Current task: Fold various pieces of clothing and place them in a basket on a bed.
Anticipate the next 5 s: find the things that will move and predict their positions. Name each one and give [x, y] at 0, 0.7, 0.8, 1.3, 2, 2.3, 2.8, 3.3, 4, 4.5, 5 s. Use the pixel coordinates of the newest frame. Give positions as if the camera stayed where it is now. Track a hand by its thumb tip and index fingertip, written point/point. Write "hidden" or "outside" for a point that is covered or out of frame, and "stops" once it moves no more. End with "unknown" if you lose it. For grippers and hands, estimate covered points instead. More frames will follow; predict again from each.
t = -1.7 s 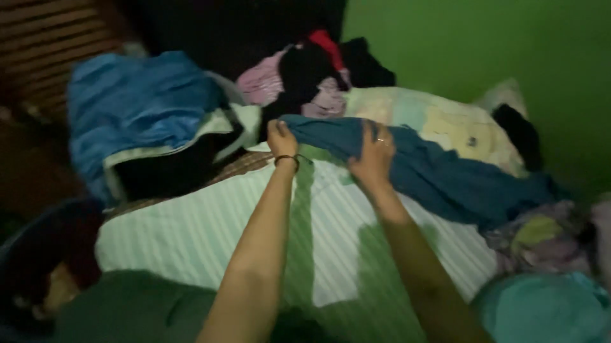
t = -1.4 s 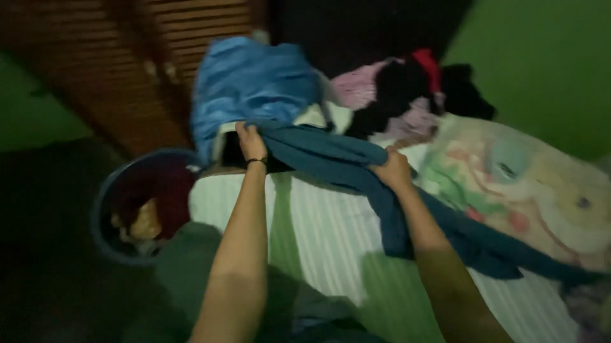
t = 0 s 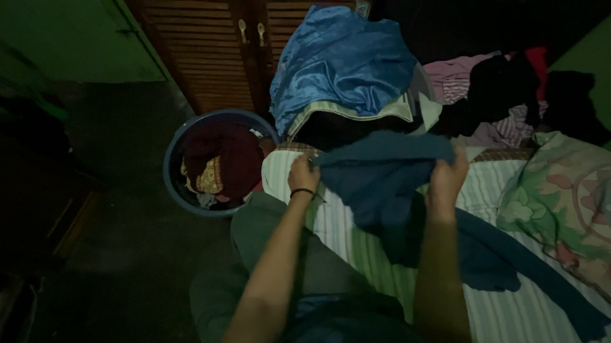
dark teal garment: [396, 191] [313, 185] [300, 175] [114, 199] [140, 285] [126, 290] [62, 320] [127, 312] [83, 329] [97, 288] [91, 308]
left hand: [318, 167]/[317, 158] [228, 103]/[246, 124] [191, 95]/[217, 114] outside outside outside outside outside outside outside outside
right hand: [440, 151]/[442, 139] [309, 163]/[302, 138] [282, 150]/[278, 124] [75, 181]/[50, 155] [109, 271]/[86, 253] [53, 271]/[55, 264] [15, 293]/outside outside [9, 314]/[2, 312] outside outside

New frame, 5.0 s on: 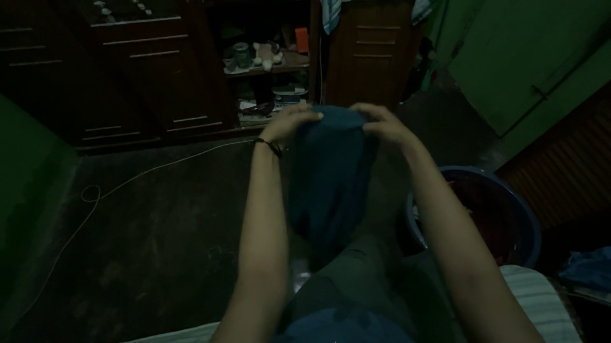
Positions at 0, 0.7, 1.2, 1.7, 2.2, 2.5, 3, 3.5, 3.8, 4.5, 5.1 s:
dark teal garment: [329, 176] [367, 139] outside outside outside stops
left hand: [319, 116]/[318, 118] [377, 191]/[349, 133] [502, 190]/[519, 157] outside outside outside outside outside outside outside outside
right hand: [359, 128]/[346, 113] [412, 99]/[417, 89] outside outside outside outside outside outside outside outside outside

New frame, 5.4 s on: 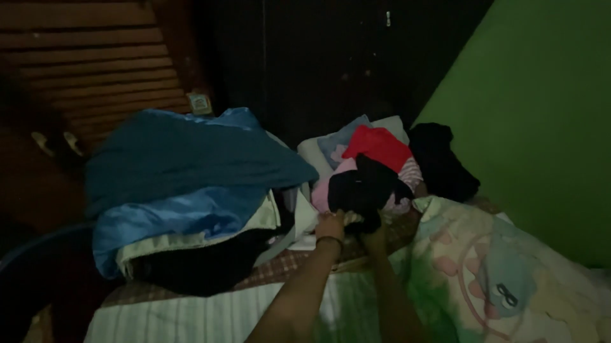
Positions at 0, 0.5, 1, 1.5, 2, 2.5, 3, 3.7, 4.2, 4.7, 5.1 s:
large black garment: [443, 162] [443, 162] [443, 162] [443, 162] [443, 162] [443, 162] [443, 162] [439, 172] [426, 220] [338, 248] outside
grey-lilac garment: hidden hidden [337, 328] outside outside stops
pink long-sleeved top: [327, 189] [327, 217] [277, 288] outside outside stops
red garment: [378, 147] [353, 168] [342, 192] [333, 212] [325, 229] [325, 229] [325, 229] [325, 229] hidden hidden hidden
pink striped garment: [409, 176] [392, 195] [336, 271] [340, 294] [317, 266] [317, 266] [317, 266] [317, 266] [317, 266] hidden hidden
small black garment: [366, 191] [354, 204] [359, 245] [376, 308] [389, 338] stops
left hand: [340, 217]/[338, 213] [327, 258]/[334, 228] [307, 318]/[318, 284] outside/[315, 324] [391, 269]/[385, 230] [424, 210]/[425, 191] [438, 185]/[439, 163] [402, 199]/[413, 181] [370, 241]/[384, 224] [326, 266]/[305, 227] [176, 281]/[159, 240]
right hand: [355, 216]/[380, 190] [360, 240]/[383, 216] [357, 300]/[387, 268] outside/[415, 325] [428, 264]/[449, 239] [469, 208]/[493, 195] [456, 182]/[481, 173] [448, 198]/[437, 192] [414, 212]/[408, 205] [379, 229]/[380, 201] [297, 310]/[290, 265]

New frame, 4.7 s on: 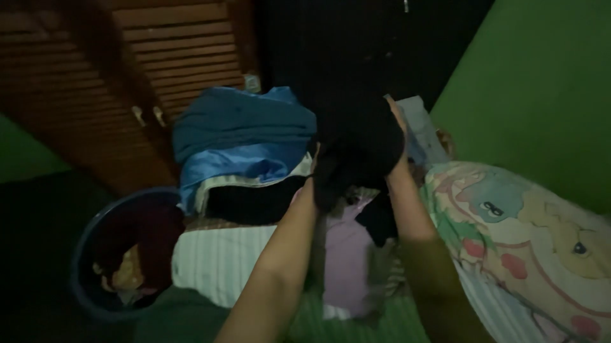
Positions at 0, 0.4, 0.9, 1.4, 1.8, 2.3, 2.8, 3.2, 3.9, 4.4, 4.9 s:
large black garment: [355, 143] [299, 174] [183, 183] [94, 256] [114, 270] [129, 262] [101, 245] [92, 231] [107, 274] stops
grey-lilac garment: [348, 257] [348, 257] [348, 257] [348, 257] [348, 257] [348, 257] [348, 257] [348, 257] [348, 257] [348, 257] [335, 252]
left hand: [349, 168]/[334, 142] [262, 144]/[251, 127] [91, 173]/[93, 158] outside outside/[24, 280] [12, 290]/[25, 279] [44, 238]/[35, 219] [38, 230]/[22, 213] [163, 216]/[139, 196] [286, 233]/[286, 197] [310, 253]/[301, 211]
right hand: [380, 122]/[381, 106] [329, 148]/[326, 120] [234, 210]/[232, 194] [149, 215]/[143, 210] [130, 215]/[138, 221] [112, 194]/[139, 205] [61, 208]/[61, 201] [73, 209]/[70, 184] [163, 222]/[149, 187] [304, 228]/[311, 191] [338, 250]/[345, 217]

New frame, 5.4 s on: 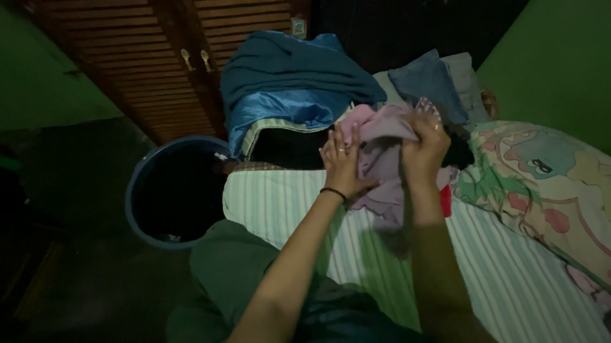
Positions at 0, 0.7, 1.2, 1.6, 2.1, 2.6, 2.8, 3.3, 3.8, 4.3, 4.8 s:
grey-lilac garment: [385, 162] [360, 159] [304, 134] [244, 95] [203, 114] [175, 137] [189, 161] [230, 175] [160, 164] [124, 149] [122, 137]
pink long-sleeved top: [355, 124] [355, 124] [355, 124] [355, 124] [325, 178] [345, 176] [350, 174] [323, 176] [355, 179] stops
left hand: [379, 183]/[354, 124] [342, 130]/[345, 119] [285, 92]/[276, 75] [320, 142]/[306, 114] [201, 99]/[192, 71] [147, 121]/[134, 104] [200, 137]/[182, 129] [216, 141]/[207, 132] [153, 125]/[163, 116] [114, 143]/[102, 130] [135, 153]/[100, 127]
right hand: [413, 135]/[409, 115] [384, 92]/[380, 78] [324, 129]/[325, 99] [281, 84]/[267, 60] [263, 128]/[269, 82] [255, 146]/[258, 136] [252, 133]/[252, 106] [322, 187]/[315, 135] [229, 184]/[221, 127] [168, 126]/[160, 122] [151, 131]/[159, 103]

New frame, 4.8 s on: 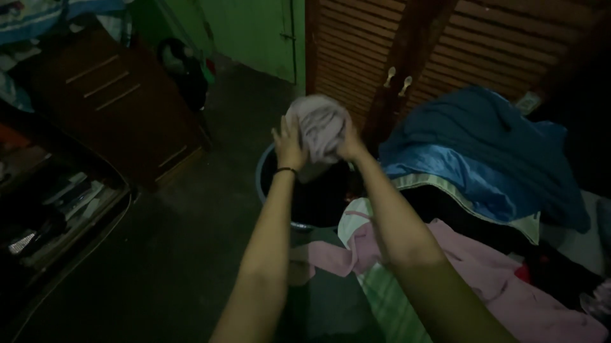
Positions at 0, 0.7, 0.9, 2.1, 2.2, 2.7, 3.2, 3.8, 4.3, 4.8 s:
grey-lilac garment: [318, 129] [297, 170] stops
pink long-sleeved top: [487, 281] [487, 281] [434, 250] [363, 176] [371, 158] [378, 138] [356, 80] [300, 101] [287, 159] [287, 159]
red garment: [525, 275] [525, 275] [525, 275] [525, 275] [525, 275] [525, 275] [525, 275] [525, 275] [525, 275] [322, 231]
left hand: [305, 138]/[298, 106] [409, 205]/[415, 174] [437, 243]/[450, 211] [380, 100]/[384, 83] [379, 104]/[380, 82] [357, 143]/[346, 102] [320, 112]/[324, 102] [275, 117]/[268, 108] [298, 169]/[289, 150] [338, 232]/[344, 197]
right hand: [326, 126]/[344, 105] [445, 205]/[464, 186] [472, 272]/[483, 234] [409, 201]/[430, 153] [398, 198]/[400, 159] [397, 151]/[406, 123] [348, 139]/[360, 109] [313, 134]/[327, 108] [333, 169]/[341, 145] [340, 245]/[348, 204]

